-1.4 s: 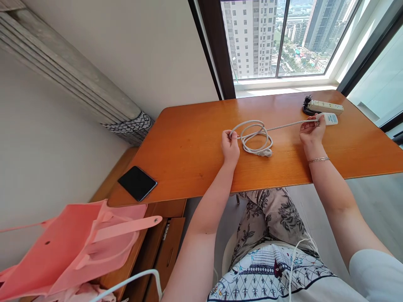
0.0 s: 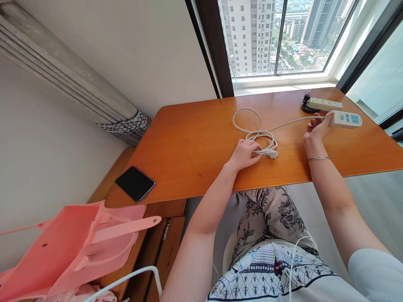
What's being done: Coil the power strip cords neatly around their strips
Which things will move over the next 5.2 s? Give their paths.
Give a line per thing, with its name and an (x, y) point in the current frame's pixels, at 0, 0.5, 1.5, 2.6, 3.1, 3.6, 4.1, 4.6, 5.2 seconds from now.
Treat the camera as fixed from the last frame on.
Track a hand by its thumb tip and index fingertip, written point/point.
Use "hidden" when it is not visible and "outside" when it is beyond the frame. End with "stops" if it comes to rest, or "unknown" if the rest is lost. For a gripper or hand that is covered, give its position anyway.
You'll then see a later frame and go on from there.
white power strip with white cord: (346, 120) (356, 126) (352, 130) (349, 128) (350, 128) (349, 129) (348, 128) (350, 129) (365, 131)
left hand: (259, 154)/(259, 151) (192, 136)/(197, 138) (167, 122)/(157, 119) (264, 143)/(276, 132) (240, 135)/(240, 124) (190, 129)/(195, 131) (188, 134)/(188, 133) (180, 132)/(179, 139) (164, 135)/(162, 133)
right hand: (335, 112)/(325, 114) (345, 116)/(339, 115) (330, 120)/(326, 122) (264, 143)/(264, 135) (270, 133)/(266, 130) (325, 111)/(319, 109) (312, 122)/(313, 114) (309, 126)/(307, 125) (327, 131)/(324, 133)

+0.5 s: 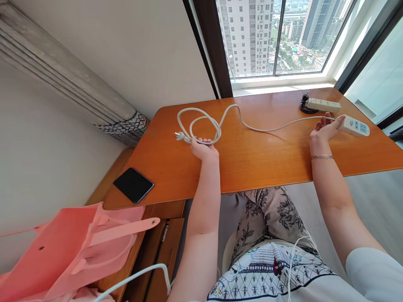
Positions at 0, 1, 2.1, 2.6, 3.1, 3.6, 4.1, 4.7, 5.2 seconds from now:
white power strip with white cord: (355, 127) (351, 131) (348, 128) (349, 128) (348, 129) (347, 129) (349, 129) (364, 131) (366, 132)
left hand: (191, 136)/(196, 138) (165, 123)/(156, 119) (263, 143)/(275, 133) (239, 135)/(240, 125) (189, 129)/(194, 131) (187, 135)/(187, 134) (179, 132)/(178, 139) (163, 136)/(161, 134) (171, 146)/(166, 145)
right hand: (344, 117)/(338, 116) (329, 120)/(325, 122) (263, 143)/(263, 135) (269, 133)/(265, 131) (323, 111)/(318, 109) (311, 123)/(312, 114) (308, 126)/(306, 126) (326, 131)/(323, 133) (331, 127)/(326, 126)

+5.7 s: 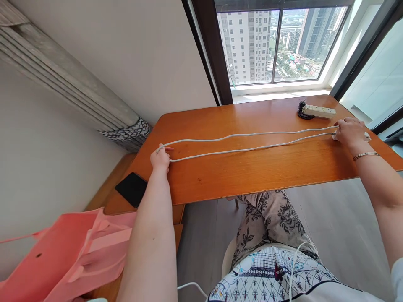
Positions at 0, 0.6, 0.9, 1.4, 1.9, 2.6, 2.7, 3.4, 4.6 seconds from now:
white power strip with white cord: (366, 137) (363, 135) (362, 136) (350, 136) stops
cream power strip with black cord: (319, 112) (319, 112) (319, 112) (319, 112) (319, 112) (315, 112) (313, 114) (286, 111) (365, 106)
left hand: (162, 143)/(170, 149) (180, 154)/(173, 152) (172, 150)/(170, 147) (232, 146)/(234, 141) (237, 151)/(240, 150) (238, 152)/(242, 153) (238, 152)/(242, 153) (243, 152)/(237, 138) (146, 90)/(152, 100)
right hand: (339, 128)/(334, 127) (331, 128)/(328, 126) (331, 126)/(328, 127) (308, 122)/(312, 112) (302, 115)/(316, 104) (307, 120)/(316, 110) (307, 121)/(315, 113) (274, 116)/(286, 103) (348, 122)/(370, 102)

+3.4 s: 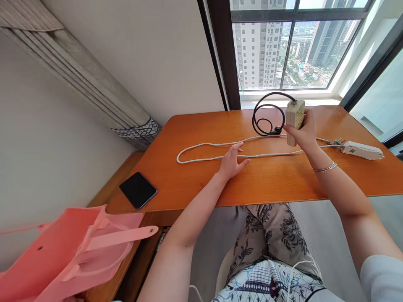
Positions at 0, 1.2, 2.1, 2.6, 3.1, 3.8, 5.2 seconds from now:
white power strip with white cord: (363, 151) (363, 151) (363, 151) (363, 151) (363, 151) (364, 152) (306, 163)
cream power strip with black cord: (295, 120) (381, 121) (358, 138) (351, 138) (359, 138) (354, 138) (294, 150)
left hand: (247, 158)/(243, 144) (159, 94)/(164, 103) (195, 145)/(196, 144) (205, 146)/(207, 137) (232, 156)/(230, 141) (229, 152)/(230, 153) (269, 163)/(266, 146)
right hand: (282, 125)/(295, 112) (360, 135)/(385, 116) (356, 144)/(358, 133) (344, 146)/(348, 131) (323, 149)/(323, 135) (260, 156)/(257, 138) (295, 45)/(310, 39)

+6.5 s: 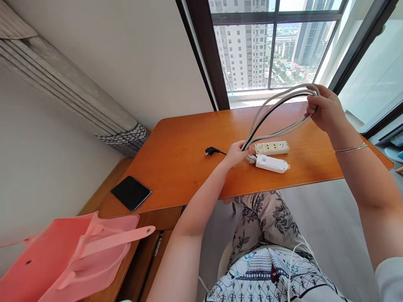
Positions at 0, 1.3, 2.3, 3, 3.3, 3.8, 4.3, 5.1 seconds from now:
white power strip with white cord: (272, 164) (275, 166) (273, 163) (263, 154) (263, 153) (263, 155) (274, 160) (276, 157)
left hand: (257, 150)/(249, 151) (249, 150)/(240, 155) (256, 163)/(247, 165) (238, 136)/(243, 147) (230, 134)/(247, 148) (247, 140)/(248, 154) (243, 158)/(236, 160) (257, 163)/(254, 155)
right hand: (302, 97)/(307, 88) (292, 100)/(300, 110) (292, 98)/(298, 108) (278, 145)/(273, 157) (261, 154)/(259, 159) (271, 150)/(272, 148) (288, 127)/(291, 125) (298, 107)/(302, 108)

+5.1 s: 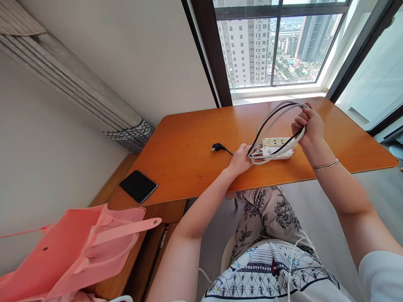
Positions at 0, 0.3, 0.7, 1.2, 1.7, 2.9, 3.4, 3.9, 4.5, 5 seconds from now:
white power strip with white cord: (278, 154) (274, 156) (268, 168) (268, 170) (267, 169) (279, 165) (280, 167) (266, 183) (249, 174) (252, 171)
left hand: (259, 159)/(256, 151) (252, 148)/(250, 151) (245, 136)/(240, 150) (246, 141)/(242, 151) (244, 137)/(242, 142) (247, 151)/(237, 154) unknown
right hand: (300, 102)/(304, 103) (294, 118)/(299, 107) (290, 146)/(286, 130) (284, 138)/(285, 138) (286, 139)/(290, 147) (304, 135)/(308, 139) (305, 122)/(305, 138) (274, 145)/(256, 148) (266, 157)/(259, 147) (269, 155)/(263, 151)

